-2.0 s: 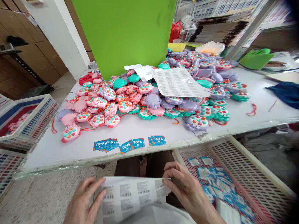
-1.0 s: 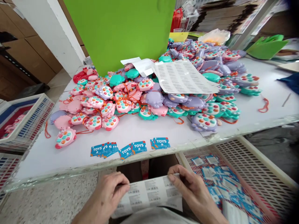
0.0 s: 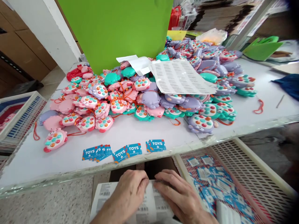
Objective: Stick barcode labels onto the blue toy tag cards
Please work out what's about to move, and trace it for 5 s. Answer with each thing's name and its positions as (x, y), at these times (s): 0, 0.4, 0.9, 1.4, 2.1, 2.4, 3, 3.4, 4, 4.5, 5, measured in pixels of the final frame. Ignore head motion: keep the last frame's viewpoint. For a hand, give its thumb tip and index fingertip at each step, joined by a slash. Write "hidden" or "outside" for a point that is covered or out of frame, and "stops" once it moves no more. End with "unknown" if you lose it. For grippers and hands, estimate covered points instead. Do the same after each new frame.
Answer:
white barcode label sheet: (138, 208) (142, 205) (143, 205) (143, 205) (139, 192) (141, 184) stops
small white barcode label: hidden hidden hidden (162, 182) (163, 144) (160, 144) stops
left hand: (144, 179)/(149, 190) (148, 177)/(153, 187) (149, 178)/(154, 187) (148, 176)/(149, 191) (146, 176)/(156, 176) (147, 172)/(156, 173) (148, 170)/(157, 170) (148, 171)/(157, 169) (148, 168)/(157, 170) (148, 167)/(157, 167) (148, 168)/(157, 166)
right hand: (162, 190)/(152, 187) (166, 188)/(156, 182) (167, 189)/(158, 184) (169, 183)/(161, 174) (167, 139)/(167, 143) (162, 138)/(162, 143) (161, 139)/(161, 144) (160, 139)/(162, 144) (161, 139)/(162, 145) (160, 138)/(160, 141) (157, 134)/(158, 127)

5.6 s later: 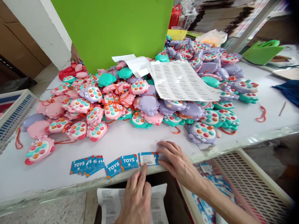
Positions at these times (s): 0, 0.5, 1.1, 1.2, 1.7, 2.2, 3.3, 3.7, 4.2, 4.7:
white barcode label sheet: (132, 209) (132, 210) (135, 202) (136, 202) (139, 216) outside (156, 205) (155, 203) stops
blue TOYS tag card: (149, 159) (148, 158) (179, 158) (205, 175) hidden hidden hidden hidden hidden hidden
small white barcode label: (148, 160) (146, 159) (178, 160) (204, 178) hidden hidden hidden hidden hidden hidden
small white barcode label: hidden hidden hidden hidden hidden hidden (158, 157) (152, 159) stops
left hand: (141, 192)/(149, 191) (140, 194)/(149, 192) (148, 182)/(153, 173) (149, 183)/(153, 177) (141, 202)/(147, 211) (140, 199)/(144, 215) (136, 192)/(150, 184) (137, 191)/(150, 183) stops
right hand: (160, 158)/(155, 154) (151, 160)/(147, 156) (184, 157)/(180, 163) (207, 175)/(201, 178) (167, 194)/(165, 201) (152, 199)/(146, 203) (160, 151)/(159, 156) (154, 154)/(153, 160) stops

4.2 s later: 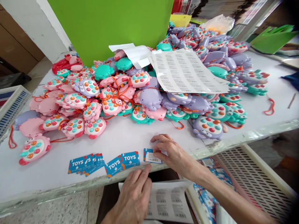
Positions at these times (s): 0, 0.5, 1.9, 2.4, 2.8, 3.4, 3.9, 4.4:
white barcode label sheet: (158, 202) (159, 201) (147, 215) (138, 204) (133, 203) (132, 205) (133, 202) (136, 199)
blue TOYS tag card: (152, 156) (152, 156) (155, 163) hidden hidden hidden hidden hidden
blue TOYS tag card: (131, 159) (131, 159) (131, 159) (131, 159) (131, 161) (132, 163) (136, 161) (140, 164)
blue TOYS tag card: hidden hidden hidden hidden hidden hidden (132, 161) (139, 168)
small white barcode label: (154, 157) (154, 157) (154, 165) hidden hidden hidden hidden hidden
left hand: (140, 187)/(151, 180) (141, 187)/(152, 181) (128, 203)/(136, 206) (117, 201)/(127, 200) (113, 197)/(124, 192) (113, 205)/(123, 199) (115, 199)/(126, 193) (121, 193)/(131, 185)
right hand: (155, 151)/(155, 157) (155, 151)/(153, 157) (157, 169)/(147, 156) (210, 192)/(204, 173) (147, 169)/(134, 163) (134, 168)/(133, 164) (141, 157)/(141, 160) (151, 153)/(149, 156)

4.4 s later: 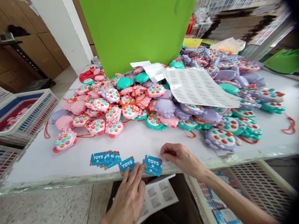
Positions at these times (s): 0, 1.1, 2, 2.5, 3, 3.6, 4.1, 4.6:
white barcode label sheet: (149, 197) (150, 197) (154, 211) (158, 223) (168, 214) (176, 211) stops
blue TOYS tag card: (154, 164) (169, 156) stops
blue TOYS tag card: (152, 169) (147, 164) (141, 165) stops
right hand: (165, 155)/(163, 158) (174, 154)/(169, 151) (149, 169)/(145, 165) (184, 201)/(177, 200) (170, 189)/(165, 194) (164, 183)/(161, 186) (171, 189)/(161, 185) (174, 190)/(166, 185)

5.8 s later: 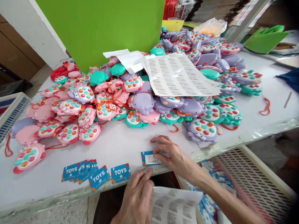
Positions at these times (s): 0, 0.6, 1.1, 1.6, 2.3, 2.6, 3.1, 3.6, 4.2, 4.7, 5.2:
white barcode label sheet: (172, 208) (172, 207) (172, 206) (173, 206) (173, 204) (172, 206) (160, 217) outside outside outside outside
blue TOYS tag card: (151, 158) (151, 158) (151, 158) (151, 158) (151, 158) (151, 158) (148, 163) (205, 188) hidden hidden hidden
small white barcode label: (153, 159) (152, 160) (152, 160) (152, 160) (151, 160) (151, 160) (149, 165) hidden hidden hidden hidden
left hand: (147, 189)/(155, 190) (146, 188)/(154, 187) (147, 188)/(155, 186) (147, 186)/(154, 186) (146, 184)/(154, 185) (146, 183)/(154, 184) (131, 211)/(139, 216) (112, 214)/outside (112, 220)/outside (111, 203)/(117, 209) (107, 201)/(113, 208)

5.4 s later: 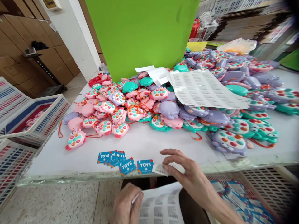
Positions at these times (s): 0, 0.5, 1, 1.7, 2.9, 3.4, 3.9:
white barcode label sheet: (158, 207) (156, 203) (156, 203) (156, 202) (155, 203) (152, 213) (156, 215)
blue TOYS tag card: (145, 166) (145, 166) (145, 166) (145, 166) (145, 166) (150, 173) hidden
small white barcode label: (160, 169) (147, 169) (146, 168) (147, 167) (145, 167) (149, 175) hidden
left hand: (142, 192)/(145, 199) (139, 197)/(146, 197) (139, 195)/(146, 194) (138, 193)/(146, 189) (136, 191)/(145, 190) (135, 205)/(141, 204) (130, 191)/(132, 202)
right hand: (164, 166)/(163, 172) (149, 162)/(146, 168) (149, 162)/(147, 168) (149, 161)/(147, 168) (149, 166)/(146, 154) (151, 177)/(141, 169) (215, 218)/(205, 194)

